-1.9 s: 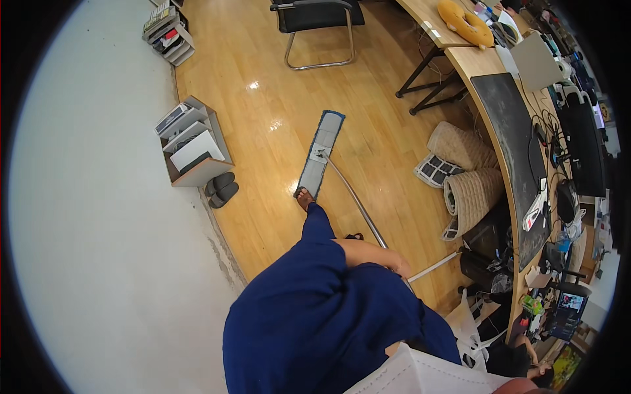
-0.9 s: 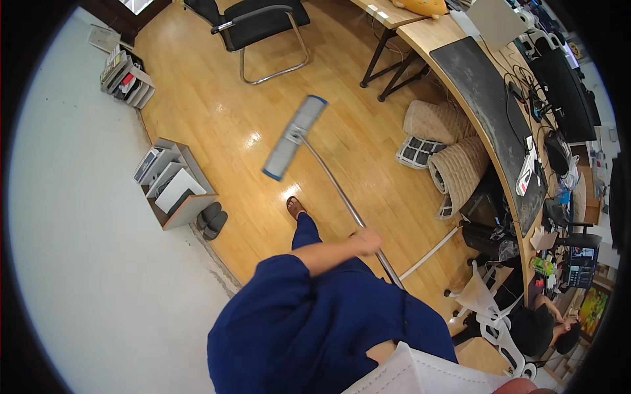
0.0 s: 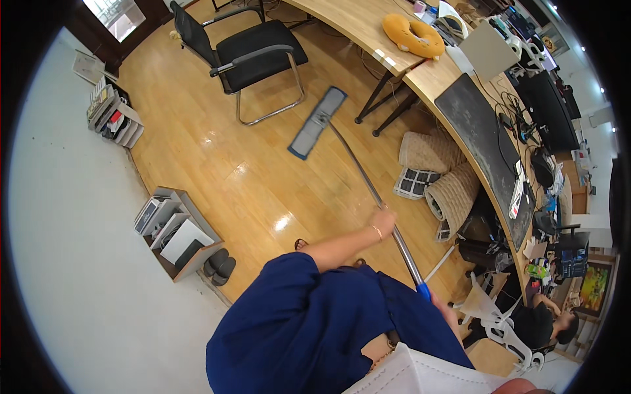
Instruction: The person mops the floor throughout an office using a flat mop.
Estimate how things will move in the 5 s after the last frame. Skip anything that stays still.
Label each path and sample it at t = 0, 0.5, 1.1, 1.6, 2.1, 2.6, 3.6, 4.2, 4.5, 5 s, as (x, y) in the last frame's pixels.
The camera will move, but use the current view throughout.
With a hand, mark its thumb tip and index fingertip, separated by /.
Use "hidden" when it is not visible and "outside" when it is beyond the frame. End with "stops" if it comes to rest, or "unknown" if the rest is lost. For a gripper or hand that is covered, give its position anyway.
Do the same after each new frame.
flat mop with metal pole and blue grip: (320, 119) (332, 86) (312, 25) (319, 42) (333, 108) (271, 172) (234, 172) (198, 207) (159, 156) (125, 152)
left hand: (388, 222)/(388, 220) (360, 180)/(362, 161) (295, 224)/(287, 227) (308, 228)/(300, 226) (354, 224)/(349, 215) (383, 215)/(373, 219) (280, 318)/(285, 307) (309, 380)/(292, 362) (226, 277)/(221, 267) (138, 264)/(150, 264)
right hand: (432, 284)/(423, 277) (445, 208)/(435, 214) (374, 74)/(371, 76) (403, 108)/(401, 106) (459, 220)/(457, 204) (494, 267)/(482, 248) (269, 253)/(258, 255) (276, 308)/(274, 312) (217, 232)/(217, 239) (173, 228)/(177, 235)

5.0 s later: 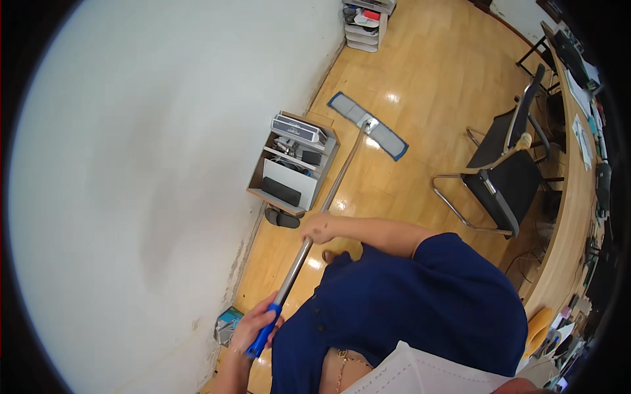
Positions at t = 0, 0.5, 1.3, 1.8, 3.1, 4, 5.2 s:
flat mop with metal pole and blue grip: (367, 125) (353, 109) (378, 30) (377, 79) (473, 72) (441, 97) (478, 114)
black office chair with chrome frame: (503, 177) (503, 177) (503, 177) (503, 177) (518, 191) (463, 274) (463, 274)
left hand: (274, 314)/(275, 293) (233, 306)/(232, 288) (319, 134)/(315, 116) (235, 245)/(238, 218) (369, 140)/(368, 128) (286, 188)/(295, 165) (318, 171)/(329, 150)
right hand: (313, 236)/(307, 240) (292, 223)/(288, 225) (348, 102)/(346, 99) (297, 185)/(299, 180) (510, 216)/(517, 217) (390, 319)/(395, 320) (392, 152)/(392, 151)

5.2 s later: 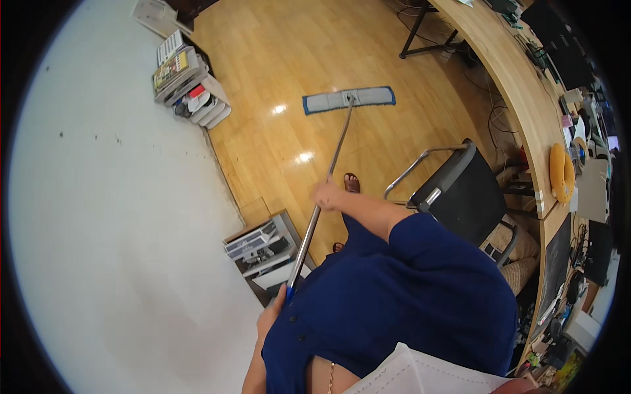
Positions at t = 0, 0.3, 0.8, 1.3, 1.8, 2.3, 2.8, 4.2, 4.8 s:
flat mop with metal pole and blue grip: (350, 98) (357, 49) (350, 106) (351, 160) (415, 113) (432, 92) (365, 144) (426, 56) (384, 94)
left hand: (292, 310)/(282, 285) (313, 201)/(304, 177) (222, 307)/(219, 278) (167, 345)/(172, 323) (248, 269)/(253, 237) (318, 227)/(317, 207) (170, 323)/(170, 302) (334, 155)/(332, 144) (181, 214)/(195, 194)
right hand: (322, 202)/(321, 201) (335, 135)/(332, 129) (274, 231)/(278, 223) (244, 275)/(250, 267) (326, 199)/(330, 197) (372, 165)/(373, 168) (254, 248)/(255, 244) (354, 141)/(356, 137) (253, 188)/(258, 181)

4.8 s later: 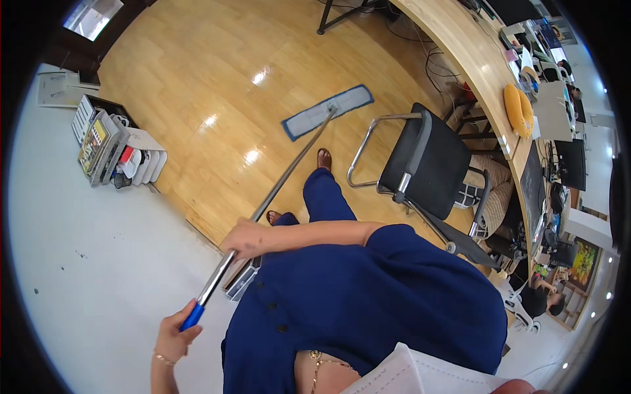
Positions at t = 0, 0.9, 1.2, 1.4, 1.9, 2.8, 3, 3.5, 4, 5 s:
flat mop with metal pole and blue grip: (330, 109) (372, 2) (367, 1) (350, 6) (338, 56) (422, 36) (427, 48) (428, 69) (443, 60) (419, 61)
left hand: (199, 329)/(196, 302) (388, 72)/(376, 75) (369, 73)/(361, 78) (350, 98)/(342, 101) (175, 261)/(176, 235) (360, 102)/(360, 88) (332, 99)/(336, 85) (262, 45)/(281, 34) (372, 113)/(375, 98) (282, 135)/(285, 120)
right hand: (238, 259)/(239, 249) (374, 61)/(367, 57) (363, 61)/(357, 59) (347, 78)/(341, 76) (234, 187)/(235, 185) (377, 89)/(377, 89) (364, 92)/(365, 93) (321, 76)/(325, 79) (384, 100)/(387, 103) (328, 119)/(328, 119)

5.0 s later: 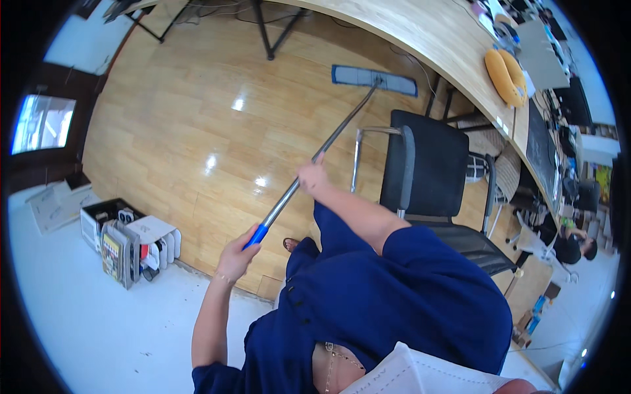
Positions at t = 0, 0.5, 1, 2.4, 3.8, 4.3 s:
flat mop with metal pole and blue grip: (376, 81) (262, 140) (186, 88) (245, 327) (137, 258) (126, 256)
left hand: (260, 247)/(258, 226) (250, 388)/(240, 374) (237, 247)/(224, 232) outside (239, 334)/(235, 321) (209, 275)/(209, 271)
right hand: (305, 180)/(305, 179) (249, 303)/(248, 306) (225, 190)/(214, 185) (349, 366)/(347, 363) (214, 280)/(206, 279) (205, 267)/(212, 275)

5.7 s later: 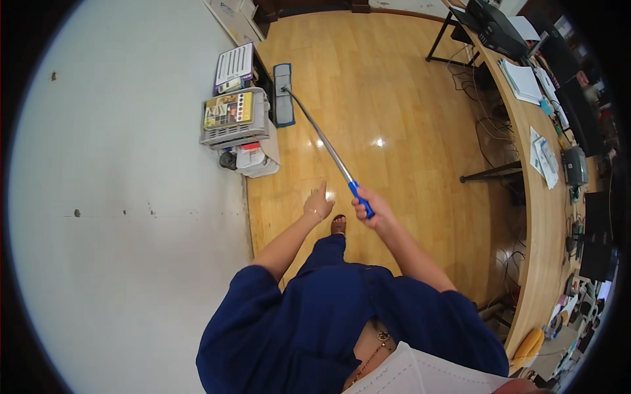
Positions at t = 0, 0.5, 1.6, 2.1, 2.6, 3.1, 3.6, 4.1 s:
flat mop with metal pole and blue grip: (284, 93) (341, 169) (328, 48) (373, 149) (405, 170) (419, 67) (419, 71) (442, 169)
left hand: (333, 202)/(326, 185) (399, 284)/(399, 281) (334, 198)/(326, 175) (397, 263)/(399, 262) (413, 291)/(413, 290) (415, 128)/(420, 118) (414, 144)/(418, 141) (427, 290)/(428, 288)
right hand: (360, 188)/(358, 189) (446, 362)/(437, 357) (375, 141)/(372, 138) (442, 352)/(433, 343) (437, 379)/(429, 370) (458, 152)/(450, 149) (454, 187)/(446, 190) (460, 353)/(452, 344)

